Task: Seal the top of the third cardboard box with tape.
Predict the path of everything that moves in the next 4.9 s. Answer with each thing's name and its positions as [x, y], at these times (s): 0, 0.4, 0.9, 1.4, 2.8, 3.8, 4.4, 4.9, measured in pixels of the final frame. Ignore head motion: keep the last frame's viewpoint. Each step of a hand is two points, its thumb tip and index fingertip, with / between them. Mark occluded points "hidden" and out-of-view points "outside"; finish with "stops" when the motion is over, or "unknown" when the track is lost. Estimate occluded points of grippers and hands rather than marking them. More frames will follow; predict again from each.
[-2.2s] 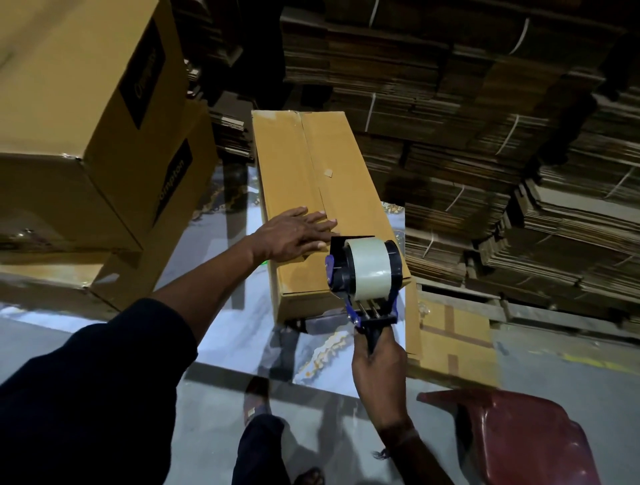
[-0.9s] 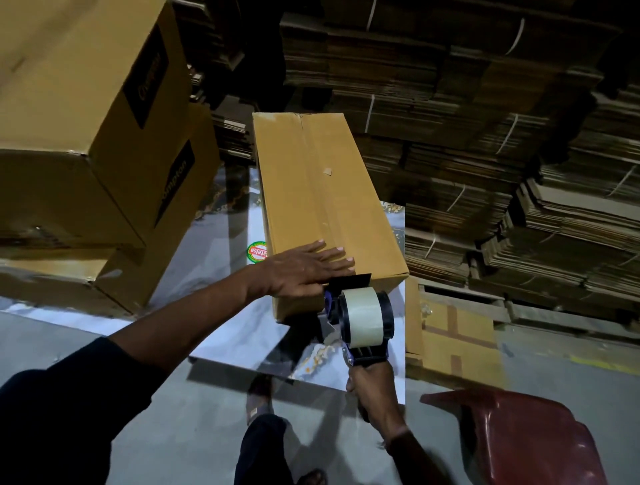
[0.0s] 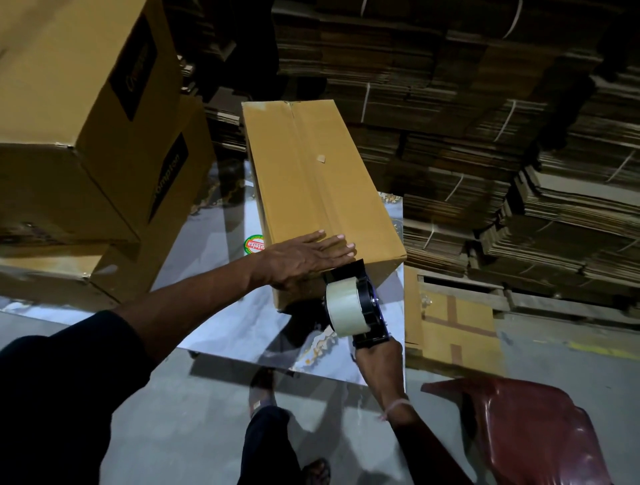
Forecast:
blue and black tape dispenser: [355, 310] [356, 309] [366, 321] [377, 333] [358, 331] stops
left hand: [314, 279]/[350, 251] [313, 275]/[351, 251] [330, 288]/[351, 247] [348, 269]/[364, 245] [330, 268]/[329, 241] [316, 238]/[315, 208] [310, 225]/[308, 203] [336, 263]/[345, 232]
right hand: [361, 345]/[364, 351] [362, 343]/[372, 353] [366, 361]/[371, 361] [348, 354]/[359, 365] [346, 272]/[349, 274] [317, 233]/[318, 212] [324, 249]/[327, 223] [374, 251]/[400, 232]

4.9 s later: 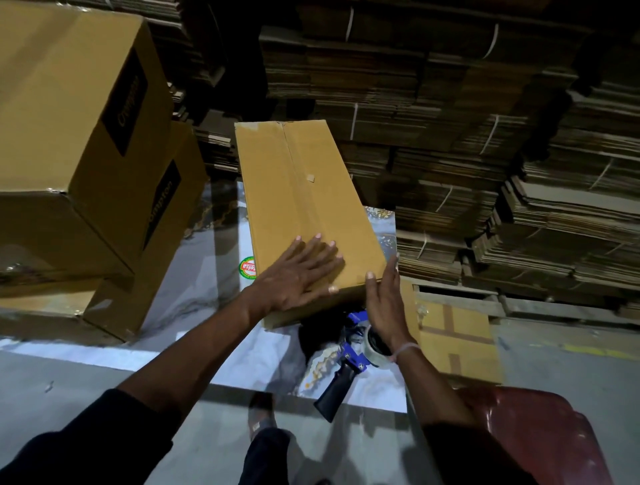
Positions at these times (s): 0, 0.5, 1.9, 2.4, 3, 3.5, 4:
long brown cardboard box: [308, 212] [308, 212] [317, 203] [321, 211] [301, 226] [278, 250] [273, 244]
blue and black tape dispenser: [356, 352] [356, 352] [471, 285] [466, 248] [459, 240] [450, 235] [468, 243]
left hand: [332, 287]/[340, 255] [334, 290]/[345, 262] [390, 278]/[383, 248] [409, 225]/[392, 221] [403, 230]/[383, 226] [395, 233]/[375, 229] [404, 237]/[396, 217]
right hand: [369, 274]/[394, 252] [344, 377]/[350, 405] [433, 302]/[438, 304] [421, 256]/[428, 264] [411, 260]/[424, 259] [415, 263]/[424, 264] [442, 262]/[445, 270]

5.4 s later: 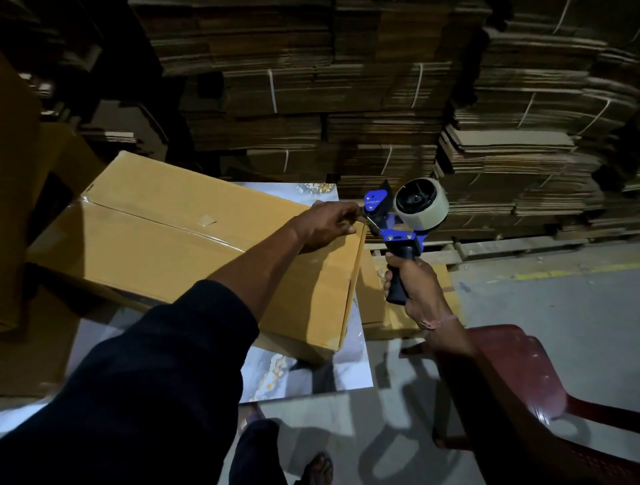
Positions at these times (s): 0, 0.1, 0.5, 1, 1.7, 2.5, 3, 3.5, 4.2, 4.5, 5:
blue and black tape dispenser: [404, 226] [405, 229] [404, 240] [397, 282] [391, 264] [388, 201] [392, 237] [394, 254] [395, 278] [392, 303] [385, 316]
left hand: [355, 228]/[361, 218] [354, 229]/[359, 219] [354, 232]/[356, 228] [354, 231]/[358, 227] [352, 217]/[357, 211] [341, 173]/[344, 170] [342, 172]/[344, 172] [338, 178]/[344, 170] [337, 181]/[343, 172] [335, 180]/[342, 171] [335, 183]/[343, 176]
right hand: [385, 258]/[387, 260] [383, 261]/[386, 263] [377, 273]/[379, 272] [368, 319]/[371, 322] [338, 296]/[362, 301] [370, 233]/[375, 242] [376, 283]/[383, 271] [369, 297]/[386, 282] [375, 324]/[376, 323] [359, 354]/[378, 341] [345, 365]/[366, 358]

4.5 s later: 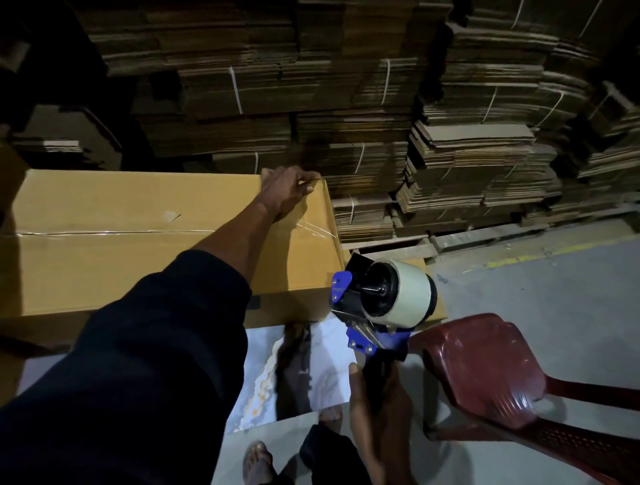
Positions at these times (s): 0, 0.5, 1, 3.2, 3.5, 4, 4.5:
blue and black tape dispenser: [381, 312] [375, 326] [372, 324] [345, 360] [328, 370] [306, 360] [297, 366]
left hand: [311, 184]/[318, 174] [311, 187]/[318, 179] [317, 192]/[329, 171] [321, 298]/[347, 261] [348, 290]/[351, 264] [335, 290]/[354, 276] [315, 290]/[337, 276]
right hand: [351, 370]/[370, 353] [337, 385]/[359, 373] [349, 388]/[343, 374] [326, 405]/[335, 422] [297, 410]/[303, 425] [270, 377]/[266, 389] [252, 408]/[271, 446]

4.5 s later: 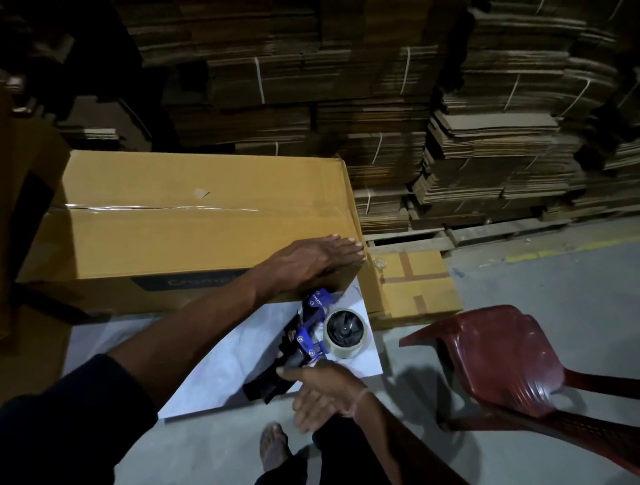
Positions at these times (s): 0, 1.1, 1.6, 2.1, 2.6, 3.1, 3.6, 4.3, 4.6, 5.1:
long brown cardboard box: [198, 229] [198, 229] [198, 229] [198, 229] [198, 229] [205, 224] [209, 213] [222, 204] [223, 201] [232, 201]
left hand: [338, 263]/[359, 251] [347, 263]/[360, 243] [345, 259]/[360, 242] [341, 261]/[351, 247] [344, 255]/[345, 247] [266, 233]/[271, 217] [238, 226]/[236, 200] [172, 168]/[158, 146] [152, 167]/[137, 154] [175, 195]/[160, 179]
right hand: [278, 371]/[295, 409] [353, 193]/[352, 180] [336, 160]/[327, 158] [338, 190]/[350, 167] [357, 240]/[355, 230] [356, 230]/[348, 231] [321, 196]/[352, 201] [315, 179]/[350, 174] [295, 178]/[328, 176] [285, 187]/[310, 182]

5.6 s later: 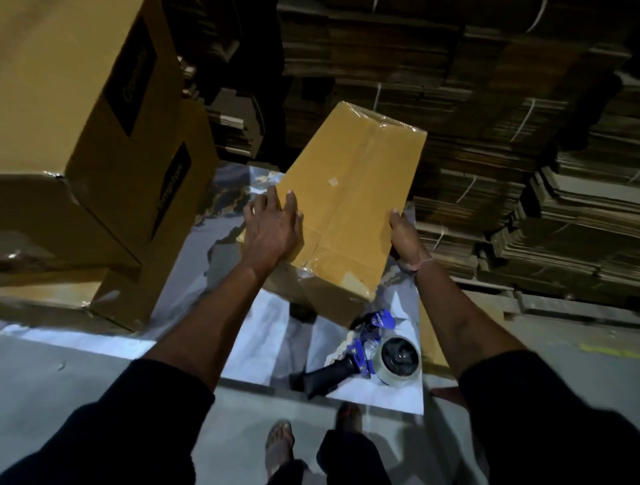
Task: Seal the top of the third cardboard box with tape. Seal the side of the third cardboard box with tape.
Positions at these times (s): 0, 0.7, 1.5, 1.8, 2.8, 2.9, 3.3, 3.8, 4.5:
long brown cardboard box: [334, 213] [334, 213] [338, 217] [344, 222] stops
blue and black tape dispenser: [370, 354] [370, 354] [421, 339] [466, 298] [315, 207] [313, 206] [295, 200] [289, 226] [289, 240]
left hand: [297, 216]/[286, 196] [300, 215]/[287, 196] [305, 219]/[291, 200] [315, 227]/[299, 208] [268, 234]/[265, 219] [264, 237]/[263, 228] [251, 242]/[248, 238] [246, 264]/[246, 258] [248, 270]/[252, 268]
right hand: [391, 217]/[388, 220] [311, 366]/[308, 385] [380, 353]/[382, 358] [422, 317]/[420, 322] [309, 252]/[308, 255] [307, 251]/[305, 255] [298, 246]/[304, 246] [305, 266]/[320, 272] [312, 281]/[314, 277]

